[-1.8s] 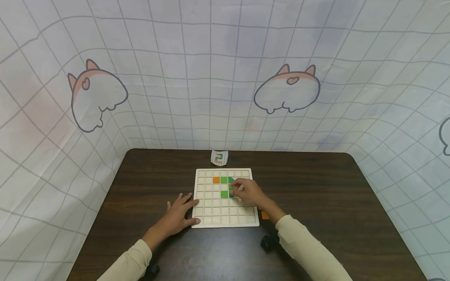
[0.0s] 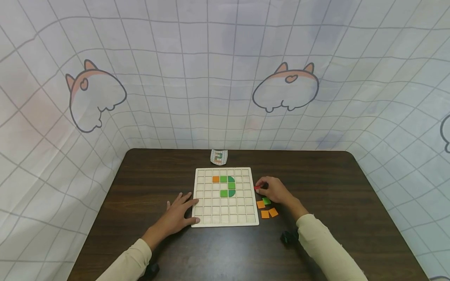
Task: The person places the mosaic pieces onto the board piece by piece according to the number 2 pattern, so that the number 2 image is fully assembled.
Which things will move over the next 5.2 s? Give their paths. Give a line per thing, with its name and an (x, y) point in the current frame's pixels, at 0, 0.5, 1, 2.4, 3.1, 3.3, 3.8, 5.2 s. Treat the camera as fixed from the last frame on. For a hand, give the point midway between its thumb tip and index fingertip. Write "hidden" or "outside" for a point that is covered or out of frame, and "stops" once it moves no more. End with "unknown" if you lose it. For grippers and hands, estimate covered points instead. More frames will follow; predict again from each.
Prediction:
red quarter-circle tile: (257, 188) (258, 187) (260, 186) (246, 192) (238, 189) (236, 190) (229, 190) (217, 193)
right hand: (254, 187) (254, 184) (253, 184) (244, 191) (236, 189) (234, 189) (228, 190) (216, 192)

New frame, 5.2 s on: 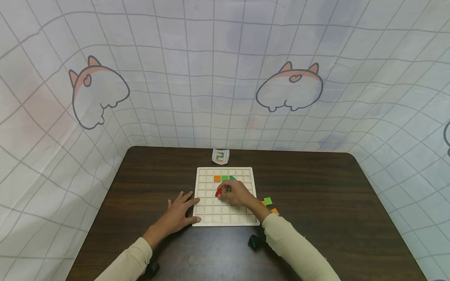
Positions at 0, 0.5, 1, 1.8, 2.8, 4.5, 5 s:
right hand: (218, 192) (217, 192) (217, 192) (217, 191) (255, 191) (265, 199) (265, 196)

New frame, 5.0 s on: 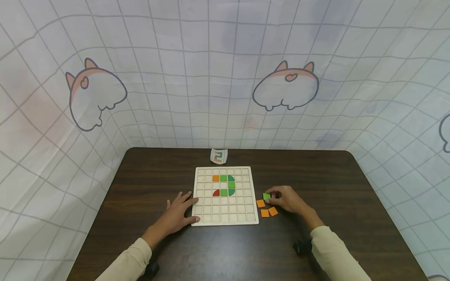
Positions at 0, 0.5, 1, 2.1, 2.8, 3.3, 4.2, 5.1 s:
light green square tile: (266, 196) (264, 193) (259, 193) (238, 198) (229, 199) (223, 198) (217, 200) (216, 200)
right hand: (263, 195) (261, 192) (255, 192) (237, 197) (227, 197) (222, 197) (216, 198) (215, 197)

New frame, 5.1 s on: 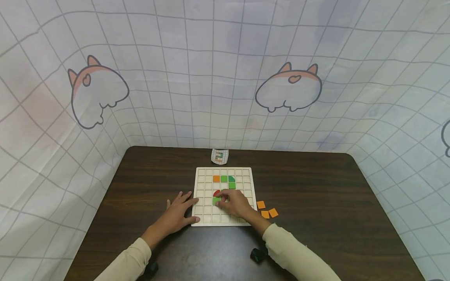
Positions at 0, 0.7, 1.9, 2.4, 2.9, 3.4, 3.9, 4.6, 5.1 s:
right hand: (216, 198) (215, 199) (224, 194) (249, 192) (264, 203) (268, 211) stops

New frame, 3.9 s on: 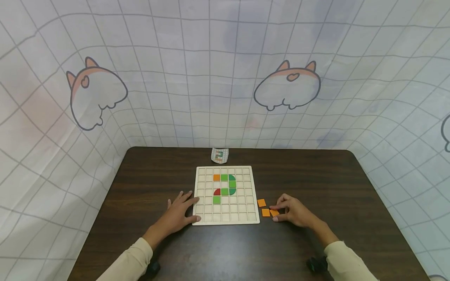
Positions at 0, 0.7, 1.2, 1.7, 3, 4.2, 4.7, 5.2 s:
orange square tile: (275, 212) (275, 212) (274, 211) (273, 208) (254, 204) (234, 206) (228, 208) (221, 206)
right hand: (269, 210) (269, 211) (268, 210) (267, 206) (250, 202) (232, 205) (226, 207) (219, 205)

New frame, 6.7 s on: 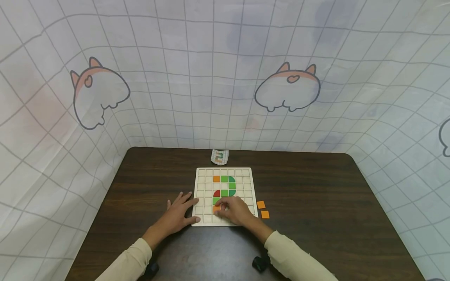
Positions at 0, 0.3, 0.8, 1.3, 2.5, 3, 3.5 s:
right hand: (215, 207) (215, 207) (216, 207) (239, 201) (258, 202) stops

